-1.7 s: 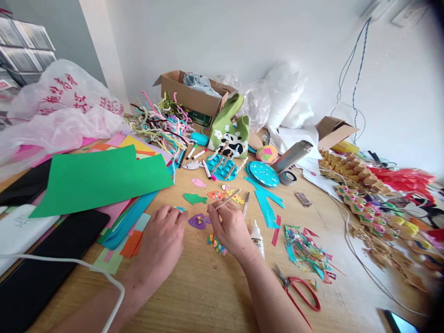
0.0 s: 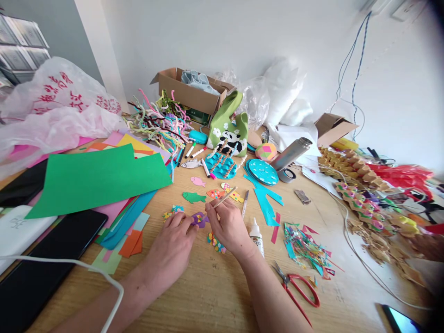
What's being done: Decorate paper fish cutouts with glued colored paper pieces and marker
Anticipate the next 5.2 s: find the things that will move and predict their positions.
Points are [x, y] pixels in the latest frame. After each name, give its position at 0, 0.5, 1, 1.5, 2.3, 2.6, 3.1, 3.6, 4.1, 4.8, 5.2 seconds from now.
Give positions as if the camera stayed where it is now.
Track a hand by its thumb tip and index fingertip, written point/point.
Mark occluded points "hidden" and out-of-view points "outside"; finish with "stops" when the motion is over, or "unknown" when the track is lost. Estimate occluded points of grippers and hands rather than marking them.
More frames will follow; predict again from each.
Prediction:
thin wooden stick: [222, 200] [222, 199] [222, 199] [221, 199] [222, 199] [221, 198] [221, 199] [228, 195] [236, 200] [220, 214] [220, 218]
left hand: [185, 237]/[198, 229] [186, 238]/[198, 228] [186, 237]/[198, 229] [186, 238]/[198, 230] [185, 237]/[198, 229] [185, 238]/[197, 229] [190, 230]/[201, 221] [191, 230]/[201, 222] [184, 230]/[201, 219] [185, 224]/[196, 216] [195, 216]/[195, 221]
right hand: [208, 204]/[211, 219] [208, 204]/[211, 219] [208, 204]/[211, 220] [208, 204]/[211, 219] [208, 203]/[212, 218] [209, 203]/[212, 218] [209, 203]/[212, 219] [213, 199]/[216, 215] [221, 197]/[214, 207] [222, 207]/[213, 209] [223, 205]/[214, 209]

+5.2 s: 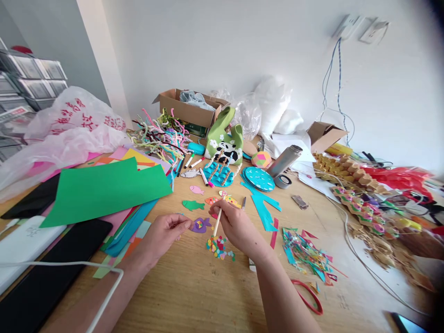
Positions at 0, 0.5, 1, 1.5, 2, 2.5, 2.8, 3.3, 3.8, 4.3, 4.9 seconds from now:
thin wooden stick: [217, 223] [211, 234] [210, 228] [219, 208] [207, 214] [200, 219] [207, 213] [232, 202] [224, 206] [222, 206] [228, 203]
left hand: [193, 221]/[194, 228] [182, 232]/[197, 231] [182, 239]/[203, 236] [164, 206]/[165, 195] [161, 203]/[158, 193] [162, 204]/[160, 194] [164, 206]/[163, 196] [182, 232]/[197, 233] [183, 242]/[201, 236] stops
right hand: [219, 210]/[211, 215] [217, 224]/[206, 228] [213, 219]/[204, 221] [197, 209]/[194, 226] [189, 216]/[187, 230] [184, 219]/[181, 234] [192, 211]/[188, 228] [216, 205]/[210, 214] [212, 212]/[207, 223] [210, 213]/[204, 223] [214, 207]/[213, 221]

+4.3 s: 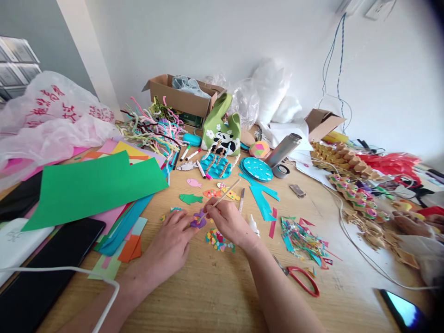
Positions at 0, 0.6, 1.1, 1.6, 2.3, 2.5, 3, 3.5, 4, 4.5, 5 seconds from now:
purple paper fish: [199, 220] [199, 220] [198, 221] [199, 219] [200, 220] [199, 220] [200, 222] [196, 233] [193, 243] [185, 221] [187, 222]
thin wooden stick: [221, 199] [227, 195] [216, 200] [214, 191] [196, 202] [196, 202] [199, 203] [195, 210] [192, 214] [213, 204] [202, 216]
left hand: [183, 238]/[203, 230] [184, 238]/[202, 231] [184, 238]/[201, 230] [184, 238]/[201, 227] [183, 236]/[196, 236] [182, 237]/[194, 239] [182, 236]/[195, 238] [196, 226]/[195, 214] [196, 235]/[195, 234] [188, 217]/[186, 215] [192, 220]/[190, 217]
right hand: [208, 207]/[203, 217] [212, 200]/[212, 215] [204, 206]/[205, 219] [214, 198]/[213, 210] [209, 212]/[206, 211] [210, 212]/[207, 212] [211, 212]/[210, 214] [206, 221]/[207, 223] [203, 224]/[205, 226] [201, 217]/[203, 224] [198, 225]/[194, 226]

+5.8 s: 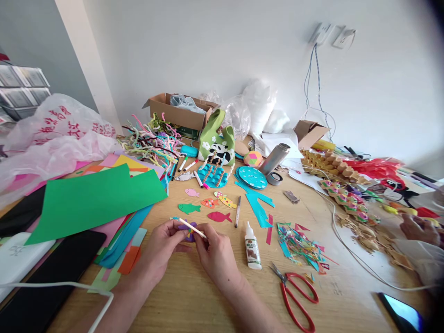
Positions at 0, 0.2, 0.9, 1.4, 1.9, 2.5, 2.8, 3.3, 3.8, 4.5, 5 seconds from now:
thin wooden stick: [194, 229] [194, 230] [194, 227] [198, 225] [204, 220] [204, 219] [204, 219] [204, 219] [204, 220] [204, 221] [207, 221]
right hand: [198, 235]/[193, 233] [198, 235]/[194, 235] [198, 238]/[196, 238] [198, 236]/[196, 239] [196, 236]/[198, 241] [195, 237]/[198, 242] [195, 237]/[198, 242] [195, 237]/[198, 241] [195, 238]/[198, 242] [195, 240]/[197, 243] [193, 231]/[196, 240]

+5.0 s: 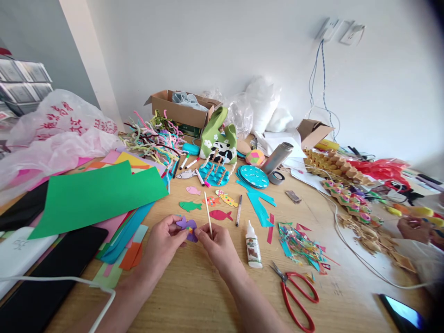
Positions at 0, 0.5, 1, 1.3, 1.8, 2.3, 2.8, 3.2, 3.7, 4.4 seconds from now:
purple paper fish: [189, 229] [189, 231] [191, 233] [191, 233] [192, 234] [194, 233] [195, 232] [194, 228] [194, 244] [190, 248]
thin wooden stick: [209, 219] [210, 229] [210, 231] [211, 230] [214, 230] [215, 229] [218, 227] [219, 227] [241, 215] [234, 214]
left hand: [191, 230]/[186, 222] [193, 229]/[192, 226] [192, 231]/[192, 236] [192, 231]/[191, 237] [192, 232]/[190, 237] [193, 231]/[192, 238] [195, 237]/[192, 241] [191, 230]/[190, 233] [187, 243]/[189, 248] [214, 287]/[210, 296]
right hand: [195, 229]/[197, 237] [191, 234]/[198, 240] [194, 234]/[197, 241] [193, 234]/[196, 241] [201, 230]/[200, 235] [199, 232]/[203, 234] [205, 226]/[206, 230] [208, 223]/[209, 226] [228, 209]/[227, 220] [227, 203]/[215, 217]

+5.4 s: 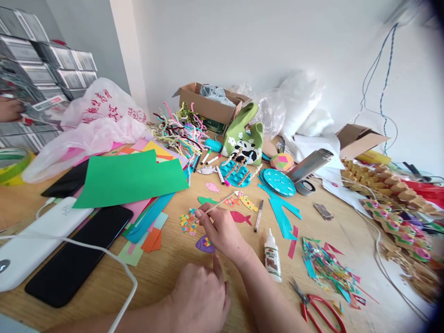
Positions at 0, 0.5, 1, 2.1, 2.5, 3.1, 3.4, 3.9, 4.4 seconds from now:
left hand: [223, 285]/[219, 262] [223, 287]/[219, 269] [222, 285]/[219, 273] [221, 285]/[220, 279] [220, 284]/[219, 276] [212, 268]/[212, 270] [214, 274]/[216, 276] [212, 271]/[214, 275] [214, 276]/[215, 279]
right hand: [196, 211]/[196, 225] [194, 210]/[191, 220] [197, 209]/[195, 223] [202, 201]/[199, 218] [199, 204]/[198, 220] [202, 202]/[201, 219] [197, 207]/[194, 222] [199, 206]/[197, 220] [196, 208]/[194, 222]

